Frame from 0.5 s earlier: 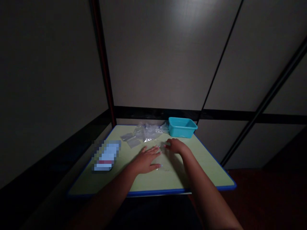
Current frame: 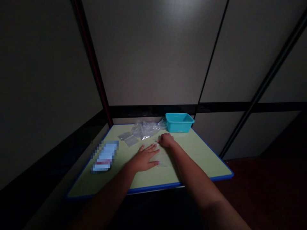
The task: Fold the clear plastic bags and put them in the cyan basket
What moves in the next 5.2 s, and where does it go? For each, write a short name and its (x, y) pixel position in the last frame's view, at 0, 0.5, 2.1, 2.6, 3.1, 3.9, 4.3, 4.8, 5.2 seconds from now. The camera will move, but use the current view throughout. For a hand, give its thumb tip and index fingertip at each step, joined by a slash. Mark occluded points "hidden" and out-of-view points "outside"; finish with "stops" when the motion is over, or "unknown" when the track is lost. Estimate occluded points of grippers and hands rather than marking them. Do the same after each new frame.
left hand: (159, 163)/(161, 151) (158, 162)/(160, 150) (151, 148)/(153, 147) (151, 147)/(154, 146) (150, 145)/(153, 145) (153, 150)/(154, 152) (154, 153)/(155, 154) (153, 153)/(153, 154) (152, 151)/(153, 144)
right hand: (156, 141)/(161, 139) (157, 136)/(159, 138) (159, 134)/(157, 143) (159, 133)/(156, 142) unknown

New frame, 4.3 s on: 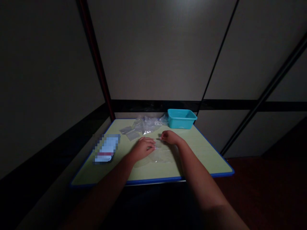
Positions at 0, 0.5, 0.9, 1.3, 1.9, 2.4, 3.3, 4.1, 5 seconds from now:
left hand: (154, 148)/(156, 149) (154, 147)/(153, 149) (153, 146)/(154, 139) (156, 149)/(157, 141) (157, 152)/(159, 142) (154, 145)/(155, 137) stops
right hand: (160, 139)/(162, 140) (160, 142)/(161, 141) (160, 144)/(161, 141) (159, 141)/(160, 140) (163, 128)/(163, 131) (163, 147)/(160, 139) (165, 144)/(162, 139) (167, 141)/(165, 136) (171, 141)/(170, 137)

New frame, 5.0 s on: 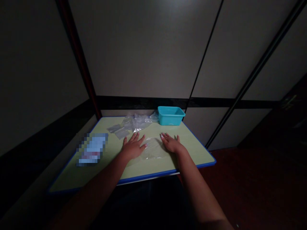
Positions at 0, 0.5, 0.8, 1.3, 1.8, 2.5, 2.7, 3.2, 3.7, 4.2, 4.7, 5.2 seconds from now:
right hand: (161, 137)/(160, 134) (154, 140)/(150, 136) (150, 143)/(145, 140) (151, 142)/(148, 138) (153, 140)/(150, 133) (156, 138)/(152, 131) (157, 137)/(153, 130) (155, 140)/(153, 136) (163, 136)/(162, 133) unknown

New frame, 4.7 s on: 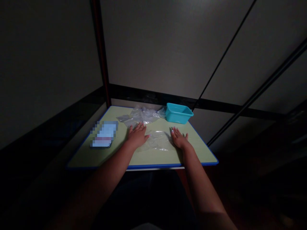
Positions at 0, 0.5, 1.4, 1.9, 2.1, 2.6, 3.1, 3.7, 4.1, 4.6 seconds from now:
left hand: (149, 135)/(147, 127) (151, 137)/(147, 129) (156, 145)/(157, 134) (156, 142)/(155, 132) (155, 141)/(154, 131) (153, 139)/(152, 130) (149, 133)/(147, 127) (148, 133)/(146, 128) (148, 133)/(146, 129) (156, 141)/(155, 132)

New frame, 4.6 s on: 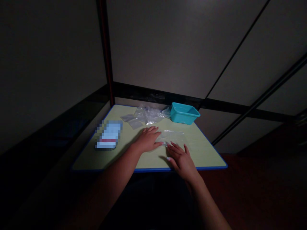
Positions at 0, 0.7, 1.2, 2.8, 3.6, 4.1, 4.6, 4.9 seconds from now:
left hand: (162, 143)/(161, 133) (159, 142)/(165, 137) (160, 139)/(163, 139) unknown
right hand: (169, 158)/(165, 149) (170, 153)/(166, 146) (176, 154)/(172, 147) (187, 144)/(184, 145) (179, 136)/(181, 138) stops

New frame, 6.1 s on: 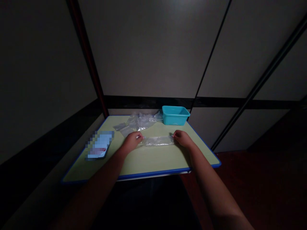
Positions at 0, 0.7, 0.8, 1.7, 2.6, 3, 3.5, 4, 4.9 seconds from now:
left hand: (143, 138)/(143, 139) (143, 137)/(141, 139) (143, 137)/(142, 139) (139, 143)/(137, 142) (139, 135)/(140, 136) stops
right hand: (172, 136)/(174, 138) (174, 137)/(174, 138) (174, 137)/(175, 138) (174, 137)/(175, 139) (174, 137)/(175, 137) (174, 136)/(174, 137) (175, 136)/(174, 137) (175, 136)/(175, 136) (174, 133)/(174, 131)

